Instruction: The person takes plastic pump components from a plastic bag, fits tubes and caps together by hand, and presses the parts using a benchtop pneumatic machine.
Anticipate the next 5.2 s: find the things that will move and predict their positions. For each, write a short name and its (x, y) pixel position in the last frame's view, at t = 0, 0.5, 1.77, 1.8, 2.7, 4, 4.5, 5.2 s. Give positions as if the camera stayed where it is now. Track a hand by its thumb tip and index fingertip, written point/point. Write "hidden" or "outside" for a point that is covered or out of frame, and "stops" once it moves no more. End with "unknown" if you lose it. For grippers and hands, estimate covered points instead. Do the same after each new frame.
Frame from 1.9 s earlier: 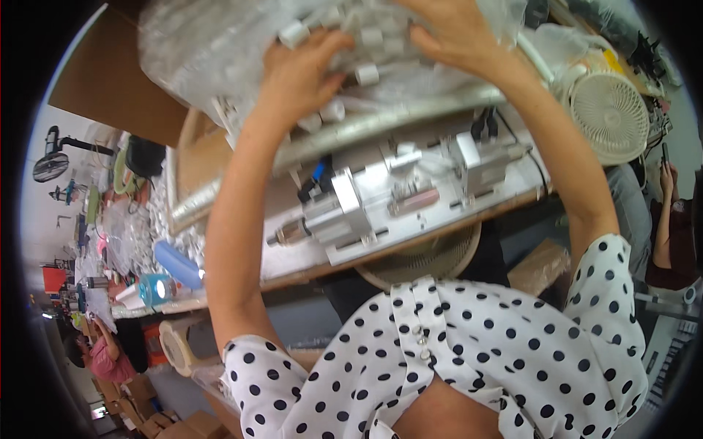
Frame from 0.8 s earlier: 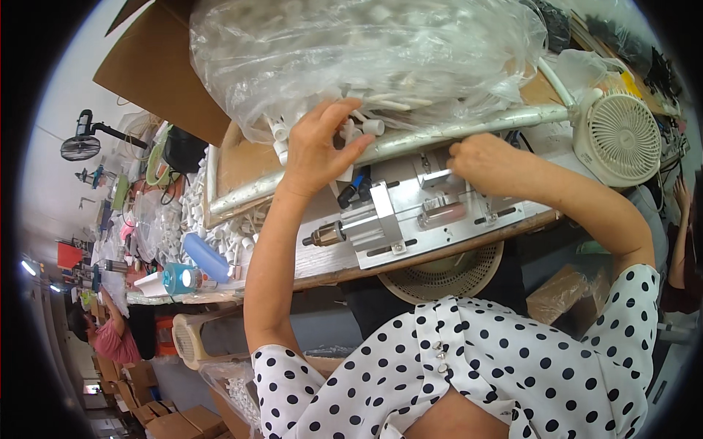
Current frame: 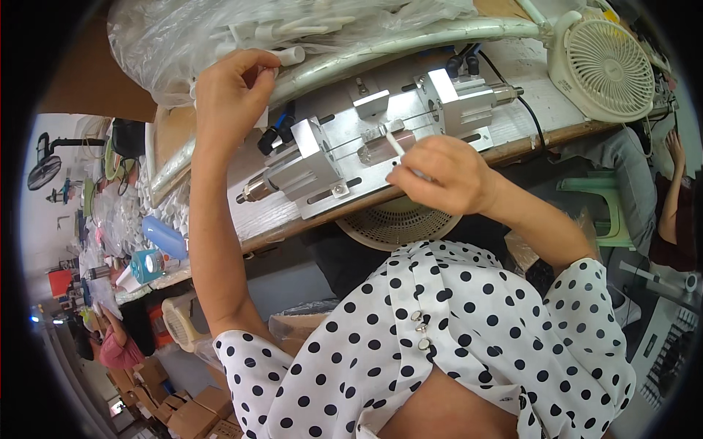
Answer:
white cap with stem: (398, 149) (385, 140) hidden hidden hidden hidden hidden hidden
white cap with stem: (264, 75) (266, 111) (385, 153) (389, 153) (390, 149) hidden hidden hidden
white cap with stem: hidden hidden hidden hidden (214, 222) (398, 183) (405, 192) (382, 178)
white cap with stem: hidden hidden hidden hidden (215, 253) (379, 202) (382, 210) (381, 215)
left hand: (267, 69)/(270, 62) (270, 68)/(278, 57) (240, 160)/(238, 143) (242, 157)/(242, 139) (221, 227)/(217, 230) (392, 177)/(396, 174) (404, 186)/(397, 187) (371, 171)/(399, 172)
right hand: (410, 182)/(406, 175) (399, 179)/(389, 167) (403, 171)/(373, 147) (403, 171)/(371, 147) (402, 166)/(368, 133) (420, 216)/(417, 209) (418, 224)/(419, 218) (403, 201)/(394, 187)

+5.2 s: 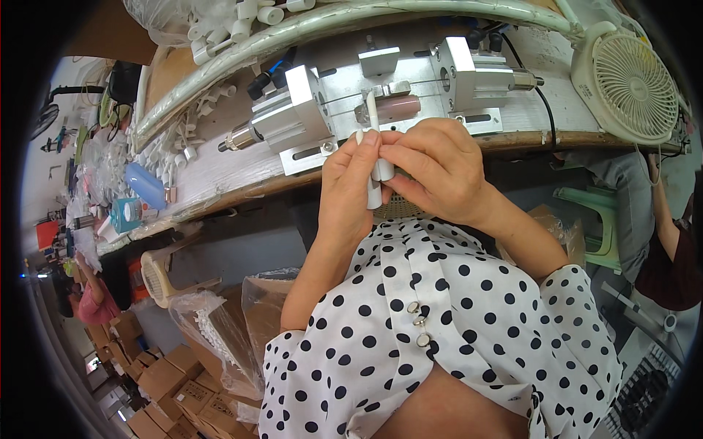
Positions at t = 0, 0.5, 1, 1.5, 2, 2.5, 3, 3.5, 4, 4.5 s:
clear plastic bag of white parts: (214, 13) (214, 13) (214, 13) (214, 13) (214, 13) (214, 13) outside outside outside outside
white cap with stem: (378, 140) (389, 108) (392, 113) hidden hidden hidden hidden hidden hidden hidden
white cap with stem: (370, 179) (350, 171) (339, 163) (388, 106) (382, 94) (397, 197) hidden hidden hidden hidden
left hand: (367, 131)/(398, 139) (312, 130)/(373, 119) (298, 126)/(369, 109) (360, 150)/(365, 121) (372, 168)/(379, 159) (283, 18)/outside outside outside outside outside
right hand: (397, 170)/(390, 152) (407, 130)/(406, 119) (401, 164)/(394, 140) (404, 145)/(392, 115) (396, 137)/(379, 111) (394, 95)/(379, 51) outside outside (407, 45)/(403, 32) (444, 86)/(423, 81)

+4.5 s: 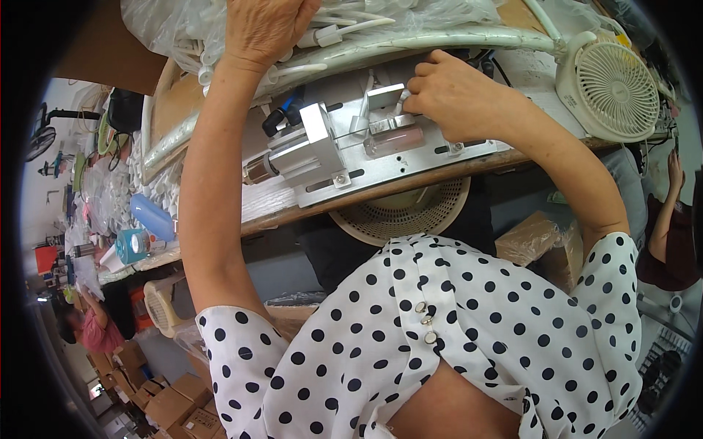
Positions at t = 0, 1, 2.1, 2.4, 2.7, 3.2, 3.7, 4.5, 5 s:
clear plastic bag of white parts: (308, 16) (313, 20) (314, 23) (315, 25) (313, 27) (313, 28) (313, 32) (317, 5) (317, 13)
white cap with stem: (403, 102) (405, 96) (412, 93) (409, 98) (410, 98) (403, 143) (394, 131) hidden hidden
white cap with stem: (362, 110) (362, 110) (362, 110) (362, 110) (362, 110) (362, 110) (362, 110) (364, 114) (377, 95)
right hand: (443, 113)/(423, 109) (434, 106)/(438, 107) (428, 104)/(417, 85) (423, 103)/(406, 84) (426, 101)/(428, 91) (424, 168)/(409, 149) (415, 162)/(412, 152) (381, 116)/(361, 121) (389, 103)/(368, 92)

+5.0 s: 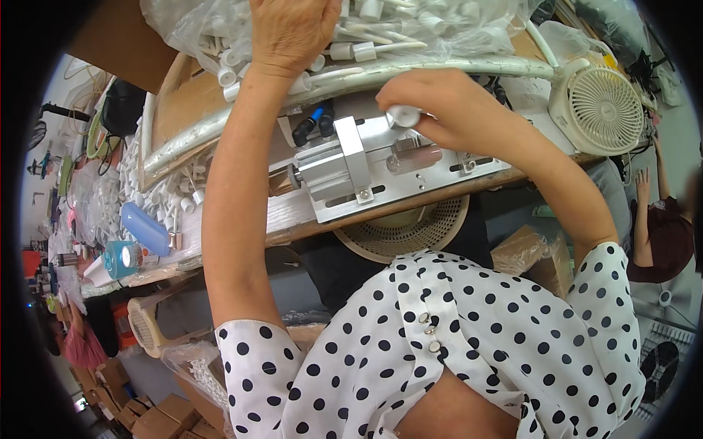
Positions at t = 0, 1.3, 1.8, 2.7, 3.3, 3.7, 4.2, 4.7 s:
clear plastic bag of white parts: (351, 27) (349, 8) outside stops
white cap with stem: (404, 115) (421, 162) hidden hidden hidden hidden hidden hidden
white cap with stem: (325, 78) (325, 78) (336, 67) (420, 149) hidden hidden hidden hidden
white cap with stem: hidden hidden hidden (393, 47) (432, 177) (421, 149) (438, 169) hidden
white cap with stem: hidden hidden hidden hidden hidden (385, 6) (461, 152) (413, 143)
left hand: outside outside outside (366, 58)/(370, 39) (437, 200)/(432, 181) (430, 176)/(430, 158) (356, 87)/(351, 80) (306, 66)/(287, 53)
right hand: (414, 123)/(396, 111) (422, 181)/(422, 157) (363, 76)/(357, 70) (419, 178)/(408, 166) outside (403, 15)/(391, 9) (465, 180)/(461, 153) (423, 185)/(416, 173)

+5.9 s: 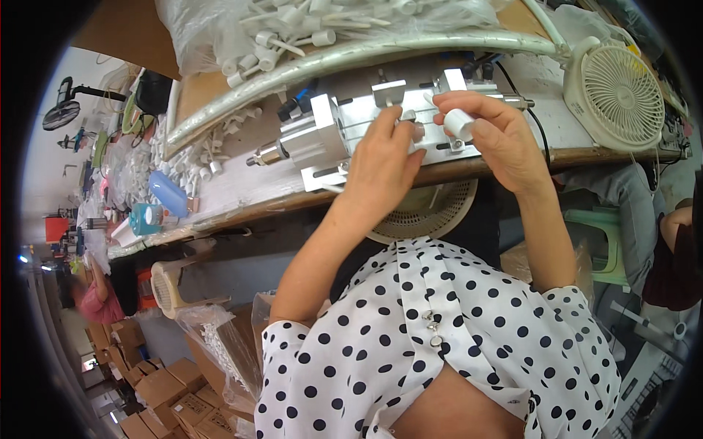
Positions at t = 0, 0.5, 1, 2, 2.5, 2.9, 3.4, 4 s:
clear plastic bag of white parts: (324, 22) (324, 22) (324, 22) (324, 22) (324, 22) (324, 22) (324, 22) outside
white cap with stem: (393, 116) (401, 211) hidden hidden hidden hidden hidden hidden
white cap with stem: (450, 117) (434, 140) (425, 143) (397, 132) hidden hidden hidden hidden
white cap with stem: (333, 189) (361, 241) (358, 227) (348, 193) (380, 180) (398, 127) (412, 153) hidden
left hand: (419, 152)/(414, 126) (293, 209)/(288, 205) (376, 248)/(385, 241) (345, 194)/(353, 172) (382, 170)/(376, 164) (379, 190)/(375, 180) (277, 98)/(261, 69) outside
right hand: (461, 127)/(446, 103) (444, 159)/(432, 133) (432, 169)/(422, 144) (407, 160)/(394, 136) (398, 201)/(393, 184) (416, 151)/(414, 140) (430, 176)/(423, 156) outside

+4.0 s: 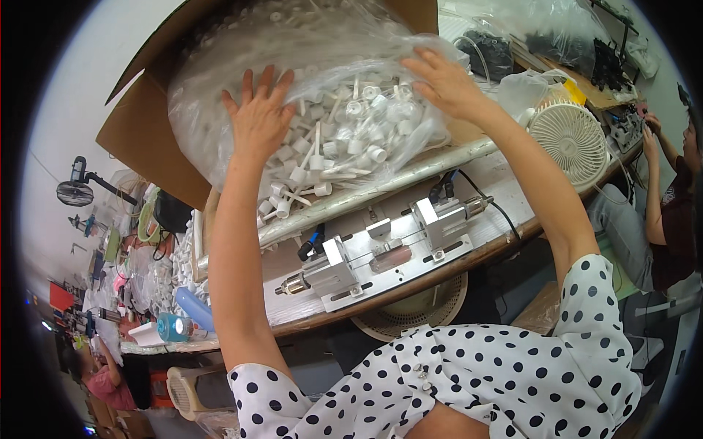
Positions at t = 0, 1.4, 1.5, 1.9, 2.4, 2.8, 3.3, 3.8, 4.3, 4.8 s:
clear plastic bag of white parts: (319, 93) (326, 123) (325, 123) (321, 137) (313, 175) stops
white cap with stem: hidden hidden hidden hidden (308, 197) (297, 207) (376, 274) (387, 244) (395, 289) hidden
white cap with stem: hidden hidden hidden hidden hidden (317, 194) (323, 183) (403, 199) (404, 257) (391, 251)
white cap with stem: hidden hidden hidden hidden hidden hidden hidden hidden (326, 172) (310, 193)
left hand: (289, 105)/(291, 73) (326, 156)/(322, 123) (325, 151)/(322, 118) (318, 172)/(319, 144) (322, 194)/(306, 190) (311, 203)/(304, 186) (395, 289)/(384, 267) (412, 264)/(401, 250) (326, 170)/(308, 168) (311, 187)/(306, 181)
right hand: (416, 86)/(404, 59) (382, 73)/(385, 70) (383, 69)/(386, 67) (396, 115)/(396, 109) (350, 177)/(353, 172) (318, 200)/(310, 187) (329, 194)/(327, 174) (409, 215)/(405, 201) (413, 276)/(404, 263) (402, 274)/(402, 261)

